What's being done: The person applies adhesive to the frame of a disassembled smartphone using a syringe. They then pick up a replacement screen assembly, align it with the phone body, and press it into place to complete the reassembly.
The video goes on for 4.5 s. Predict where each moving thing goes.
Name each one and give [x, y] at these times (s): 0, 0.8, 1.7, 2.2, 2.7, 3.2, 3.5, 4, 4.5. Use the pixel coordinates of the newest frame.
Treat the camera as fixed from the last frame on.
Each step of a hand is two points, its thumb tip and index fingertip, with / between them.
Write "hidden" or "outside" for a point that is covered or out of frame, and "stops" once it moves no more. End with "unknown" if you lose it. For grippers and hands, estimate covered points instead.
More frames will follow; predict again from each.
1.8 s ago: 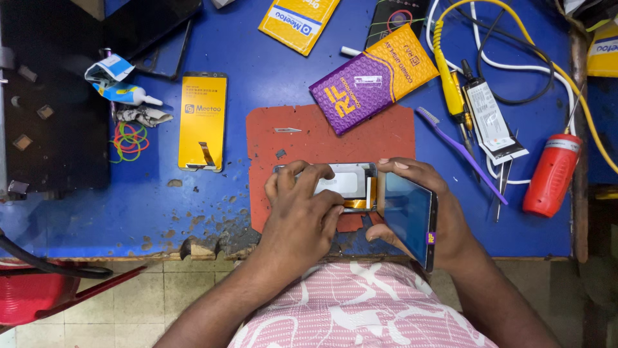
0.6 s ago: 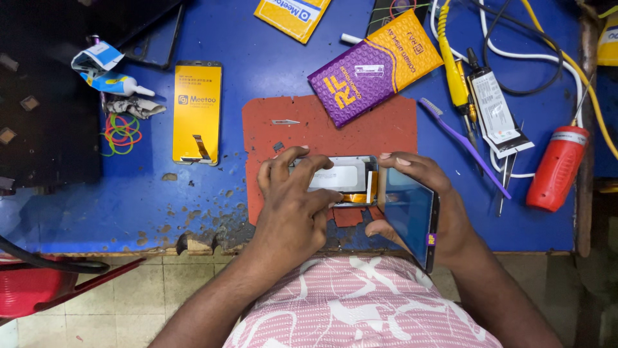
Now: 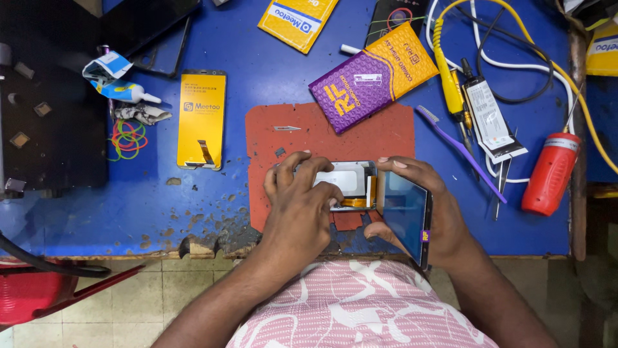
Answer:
grey RF replacement screen assembly: [404, 217] [473, 166] [362, 81] stops
black adhesive tube with white label: [490, 115] [490, 115] [490, 115] [491, 105] [360, 233] [343, 257] [335, 245] [324, 242] [305, 193]
small black tube cap with pin: [466, 67] [466, 67] [466, 67] [462, 72] [402, 138] [337, 208] [297, 252] [285, 246] hidden
left hand: [327, 205]/[337, 203] [292, 197]/[290, 191] [299, 223]/[287, 166] [251, 210]/[261, 192] [351, 266]/[346, 216] [339, 278]/[330, 248] [304, 255]/[296, 242] [293, 248]/[280, 244] [310, 233]/[312, 218]
right hand: [365, 233]/[396, 169] [386, 203]/[426, 127] [569, 127]/[580, 107] [506, 123]/[522, 92] [398, 232]/[392, 207] [366, 261]/[356, 234] [361, 259]/[357, 218] [346, 252]/[345, 223] [329, 200]/[334, 180]

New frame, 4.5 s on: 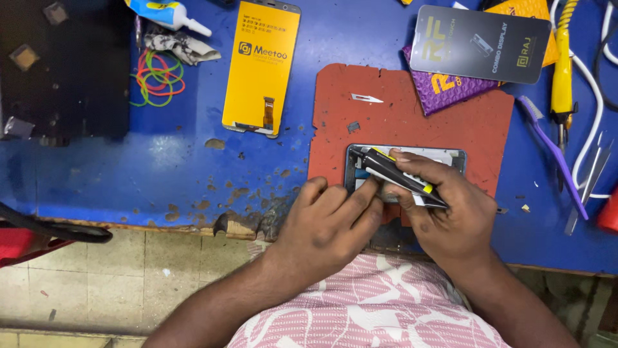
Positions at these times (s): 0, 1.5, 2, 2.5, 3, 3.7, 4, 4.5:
black adhesive tube with white label: [399, 177] [406, 170] [414, 172] [429, 171] [444, 171] [462, 172] [473, 172] [496, 173]
left hand: [367, 217]/[374, 201] [366, 217]/[372, 203] [366, 214]/[370, 202] [365, 213]/[369, 202] [362, 215]/[369, 201] [359, 213]/[367, 201] [359, 213]/[367, 199] [355, 210]/[367, 196]
right hand: [396, 183]/[408, 162] [395, 185]/[411, 166] [401, 187]/[420, 169] [413, 186]/[429, 168] [425, 185]/[440, 170] [442, 185]/[455, 170] [448, 186]/[461, 170] [465, 186]/[474, 172]

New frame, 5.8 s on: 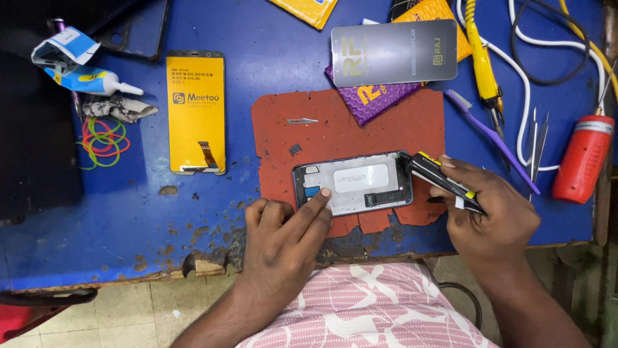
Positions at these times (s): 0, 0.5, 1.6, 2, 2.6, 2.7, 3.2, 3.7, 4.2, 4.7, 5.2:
black adhesive tube with white label: [444, 181] [449, 182] [448, 200] [447, 203] [446, 210] [446, 212] [443, 219] [341, 185] [342, 187] [344, 194] [344, 204]
left hand: [316, 225]/[324, 212] [315, 225]/[324, 213] [315, 224]/[323, 212] [313, 224]/[323, 212] [311, 228]/[323, 211] [311, 229]/[323, 212] [315, 226]/[322, 212] [291, 225]/[284, 219] [300, 228]/[290, 220] stops
right hand: [447, 181]/[452, 169] [467, 194]/[457, 168] [475, 225]/[454, 187] [481, 226]/[455, 191] [480, 236]/[454, 197] [477, 238]/[451, 199] [448, 229]/[445, 205] [345, 195]/[348, 168] [341, 196]/[343, 173] [345, 200]/[348, 181] [343, 211]/[349, 197]

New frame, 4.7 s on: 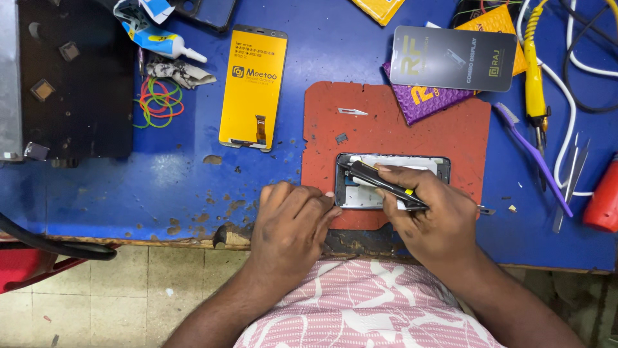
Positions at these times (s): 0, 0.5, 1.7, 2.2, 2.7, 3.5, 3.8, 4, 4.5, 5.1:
black adhesive tube with white label: [385, 185] [385, 194] [387, 217] [391, 215] [390, 215] [390, 216] [394, 213] [396, 210] [409, 207] [431, 208]
left hand: [338, 213]/[332, 203] [337, 212]/[332, 204] [346, 204]/[346, 197] [345, 189]/[359, 179] [345, 188]/[359, 179] [345, 187]/[358, 180] [345, 188]/[358, 180] [344, 189]/[357, 181] stops
right hand: [385, 191]/[392, 173] [382, 201]/[391, 188] [381, 223]/[391, 209] [388, 220]/[392, 203] [386, 222]/[390, 203] [384, 221]/[387, 201] [389, 222]/[389, 201] [394, 222]/[392, 200] [417, 226]/[409, 195] [428, 225]/[427, 197]

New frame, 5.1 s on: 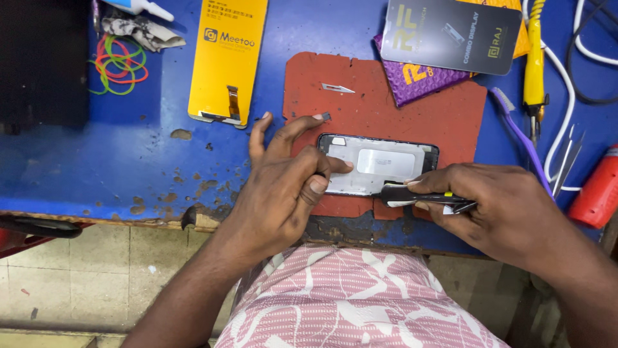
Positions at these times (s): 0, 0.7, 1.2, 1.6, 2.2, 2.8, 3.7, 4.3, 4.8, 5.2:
black adhesive tube with white label: [425, 198] [454, 201] [468, 202] [475, 201] [481, 185] [488, 163] [544, 164] [490, 182] [487, 178] [489, 169]
left hand: [329, 175]/[343, 167] [328, 172]/[320, 178] [328, 172]/[321, 177] [330, 171]/[321, 176] [330, 170]/[322, 177] [329, 172]/[321, 179] [329, 183]/[319, 178] [299, 155]/[295, 141] [301, 155]/[296, 141] [296, 157]/[280, 143]
right hand: [421, 216]/[421, 187] [461, 220]/[452, 186] [471, 222]/[466, 192] [481, 222]/[473, 189] [481, 205]/[478, 172] [482, 180]/[481, 151] [533, 170]/[567, 147] [477, 191]/[501, 168] [473, 184]/[498, 163] [475, 176]/[499, 156]

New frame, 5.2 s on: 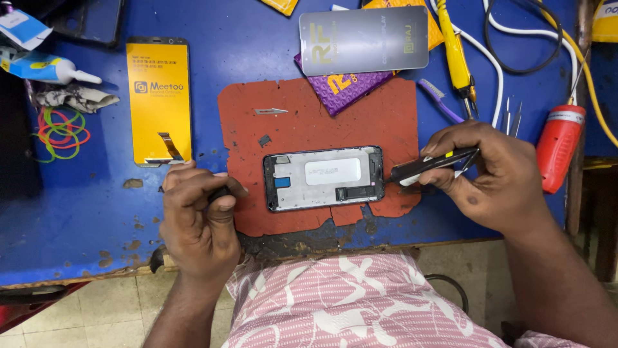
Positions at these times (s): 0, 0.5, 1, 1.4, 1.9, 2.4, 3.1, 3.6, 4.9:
black adhesive tube with white label: [435, 165] [437, 152] [438, 146] [455, 129] [369, 179] [325, 183] stops
small black tube cap with pin: [220, 193] [219, 197] [221, 198] [226, 199] [217, 212] [223, 206] [225, 208] hidden [227, 208]
left hand: [234, 194]/[218, 183] [233, 195]/[224, 188] [236, 195]/[226, 189] [234, 198]/[226, 191] [229, 210]/[225, 197] [239, 205]/[228, 196] [242, 207]/[233, 200] stops
right hand: [423, 174]/[442, 150] [424, 162]/[446, 137] [427, 155]/[447, 130] [440, 137]/[469, 111] [361, 181]/[369, 163] [328, 187]/[321, 168] stops

